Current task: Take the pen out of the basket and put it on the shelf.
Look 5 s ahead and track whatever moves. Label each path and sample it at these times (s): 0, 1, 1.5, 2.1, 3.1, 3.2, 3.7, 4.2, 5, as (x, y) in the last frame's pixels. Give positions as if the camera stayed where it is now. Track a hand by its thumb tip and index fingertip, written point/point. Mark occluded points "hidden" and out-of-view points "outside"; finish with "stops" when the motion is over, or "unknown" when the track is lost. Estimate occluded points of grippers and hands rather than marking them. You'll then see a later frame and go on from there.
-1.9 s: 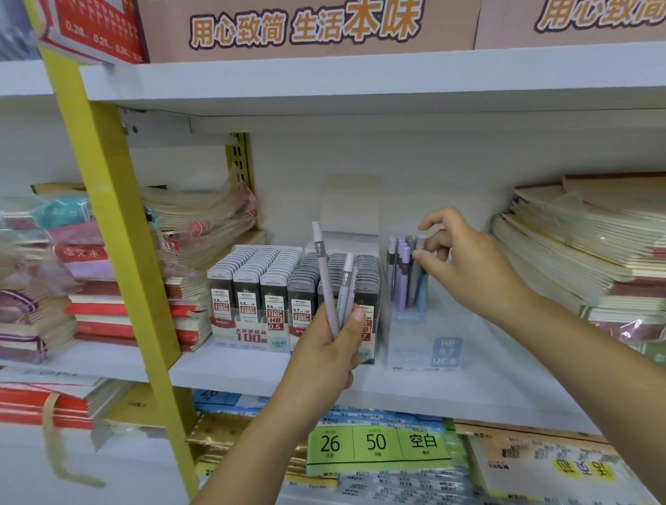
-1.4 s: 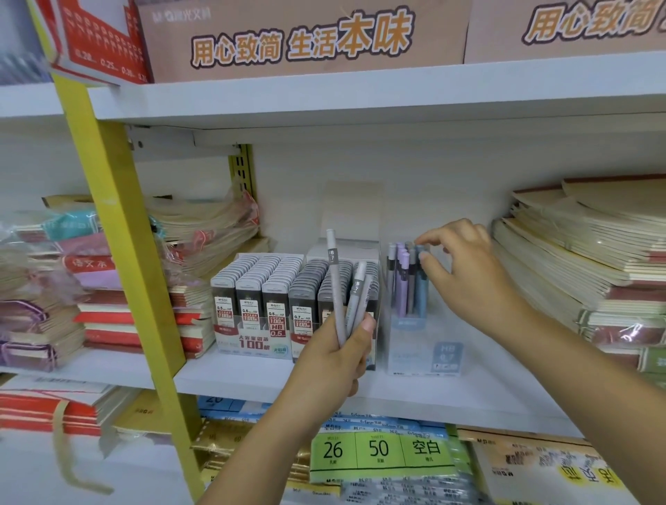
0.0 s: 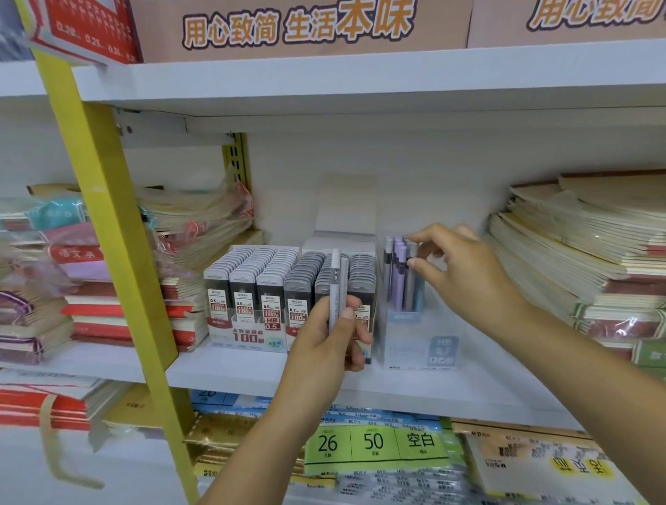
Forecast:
grey pen: (334, 291) (412, 271) (441, 288) (419, 275) hidden hidden hidden hidden hidden
grey pen: (343, 292) (336, 287) (338, 261) (342, 276) (425, 237) (403, 255) (387, 271) (387, 276) hidden
left hand: (347, 305)/(365, 303) (350, 301)/(368, 311) (355, 272)/(370, 279) (341, 294)/(366, 292) (397, 320)/(357, 259) (398, 327)/(357, 262) (389, 335)/(357, 272) (383, 327)/(357, 261) outside
right hand: (409, 263)/(406, 242) (439, 248)/(440, 241) (403, 264)/(385, 216) (416, 261)/(414, 230) (430, 206)/(448, 187) (404, 235)/(412, 220) (387, 250)/(396, 237) (431, 228)/(413, 210) outside

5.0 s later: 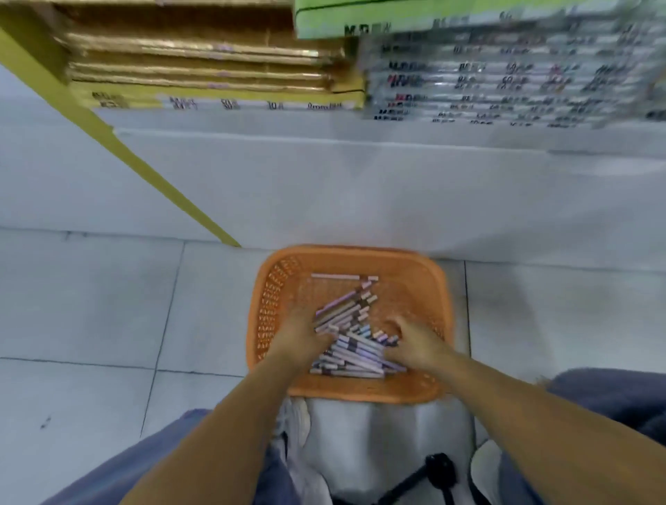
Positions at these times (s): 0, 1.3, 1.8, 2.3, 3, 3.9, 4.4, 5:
bunch of pastel pens: hidden (339, 306) (326, 299) (327, 243) hidden hidden hidden hidden
bunch of grey pens: hidden (359, 325) (373, 304) (403, 272) hidden hidden hidden hidden
left hand: (337, 335)/(326, 313) (334, 323)/(330, 322) (317, 319)/(316, 315) (355, 268)/(358, 299) unknown
right hand: (379, 353)/(385, 319) (352, 340)/(381, 315) (372, 316)/(375, 322) (379, 250)/(381, 272) unknown

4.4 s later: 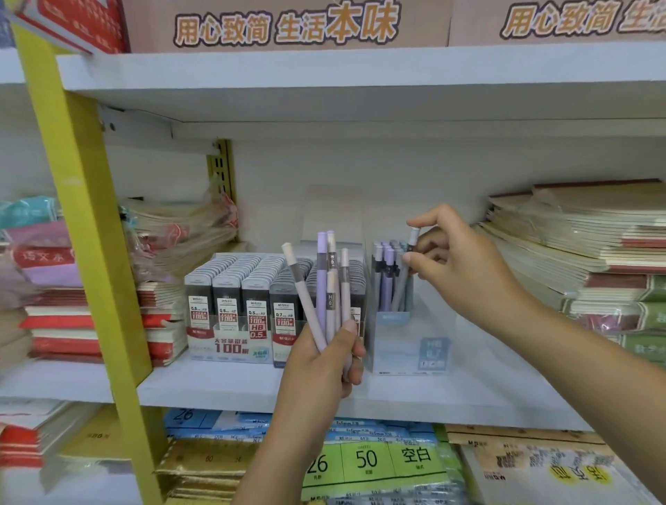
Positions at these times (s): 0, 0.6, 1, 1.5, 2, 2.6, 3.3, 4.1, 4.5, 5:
bunch of pastel pens: (327, 297) (328, 295) (326, 295) (322, 295) (319, 296) (328, 301) (339, 290) (344, 292) (348, 292) (354, 293)
grey pen: (405, 268) (382, 274) (379, 270) (377, 269) (379, 271) (377, 279) (380, 281) (380, 281) (380, 281) hidden
pale pink pen: hidden hidden hidden hidden hidden (354, 312) (433, 259) (419, 271) stops
purple pen: hidden hidden hidden hidden hidden hidden (358, 274) (363, 279) (367, 279) (379, 279)
left hand: (347, 321)/(354, 338) (346, 322)/(353, 331) (344, 323)/(352, 332) (341, 323)/(350, 330) (338, 324)/(347, 327) (354, 331)/(359, 337) (358, 318)/(360, 335) (362, 321)/(369, 348) (366, 321)/(371, 341) (376, 328)/(387, 334)
right hand: (402, 255)/(408, 227) (376, 262)/(383, 239) (378, 245)/(377, 225) (377, 237)/(374, 223) (377, 237)/(370, 228) (384, 253)/(372, 236) (432, 237)/(435, 215) (418, 251)/(419, 235) (418, 251)/(420, 238) (421, 239)/(413, 225)

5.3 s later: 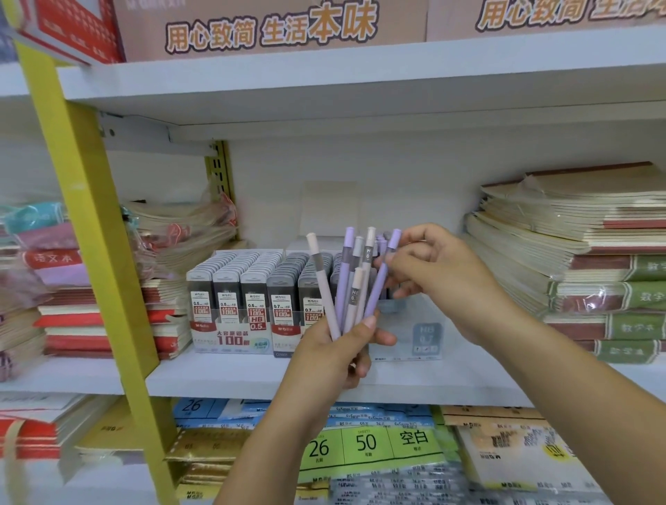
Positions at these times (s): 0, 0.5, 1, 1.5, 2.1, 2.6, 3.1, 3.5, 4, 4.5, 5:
bunch of pastel pens: (348, 286) (317, 285) (318, 285) (346, 283) (333, 268) (343, 270) (355, 267) (363, 265) (343, 271) (346, 276) (355, 268)
pale pink pen: (367, 266) (335, 264) (340, 268) (373, 268) (413, 260) (414, 259) hidden hidden hidden hidden hidden
pale pink pen: hidden hidden hidden hidden (345, 273) (358, 273) (371, 263) (376, 284) (435, 230) (416, 262) hidden
grey pen: hidden hidden hidden hidden hidden hidden hidden hidden (361, 268) (365, 272) (377, 264)
left hand: (373, 316)/(375, 314) (341, 305)/(343, 323) (341, 305)/(343, 329) (376, 304)/(375, 333) (358, 285)/(361, 301) (367, 283)/(371, 301) (379, 285)/(391, 282) (392, 282)/(399, 298) (359, 290)/(379, 293) (358, 293)/(378, 288) (373, 286)/(394, 287)
right hand: (384, 253)/(388, 240) (391, 252)/(390, 230) (383, 259)/(382, 247) (366, 255)/(369, 221) (408, 245)/(404, 226) (409, 244)/(407, 223) (399, 238)/(390, 222) (374, 266)/(372, 258) (438, 197)/(453, 183) (406, 243)/(417, 231) (382, 245)/(373, 226)

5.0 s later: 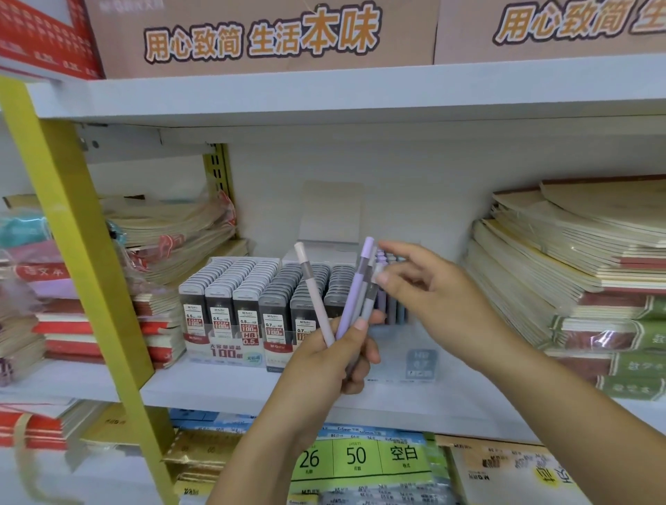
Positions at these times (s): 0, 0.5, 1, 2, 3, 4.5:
bunch of pastel pens: (348, 296) (306, 305) (306, 306) (312, 318) (311, 316) hidden
grey pen: (370, 295) (378, 277) (370, 293) (371, 293) hidden hidden
purple pen: hidden (321, 296) (320, 298) (403, 286) hidden (381, 295)
grey pen: hidden hidden hidden (329, 311) (355, 310) hidden
left hand: (365, 317)/(388, 317) (325, 323)/(346, 330) (324, 325)/(344, 331) (330, 335)/(345, 343) (357, 340)/(374, 342) (391, 327)/(363, 299)
right hand: (377, 273)/(369, 251) (378, 256)/(375, 244) (368, 274)/(376, 260) (404, 263)/(399, 250) (364, 276)/(359, 254) (436, 221)/(443, 198)

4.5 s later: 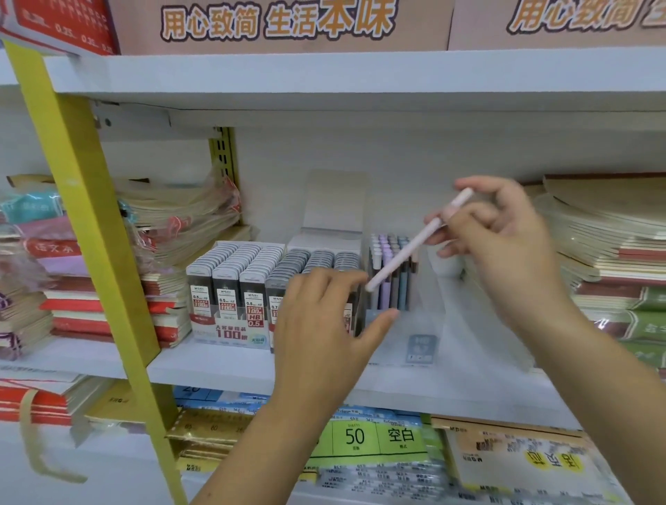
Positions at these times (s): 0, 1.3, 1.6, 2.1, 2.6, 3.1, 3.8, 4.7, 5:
pale pink pen: (419, 239) (415, 278) stops
bunch of pastel pens: hidden hidden hidden hidden outside outside outside (343, 412) (365, 401)
grey pen: hidden hidden hidden hidden hidden hidden hidden (409, 428) (426, 407)
left hand: (396, 309)/(368, 283) (378, 329)/(356, 272) outside outside outside outside outside (367, 414)/(391, 415) (388, 416)/(393, 422)
right hand: (443, 208)/(451, 185) (451, 271)/(448, 240) outside/(362, 501) outside outside outside outside (397, 417)/(407, 395) (427, 370)/(418, 355)

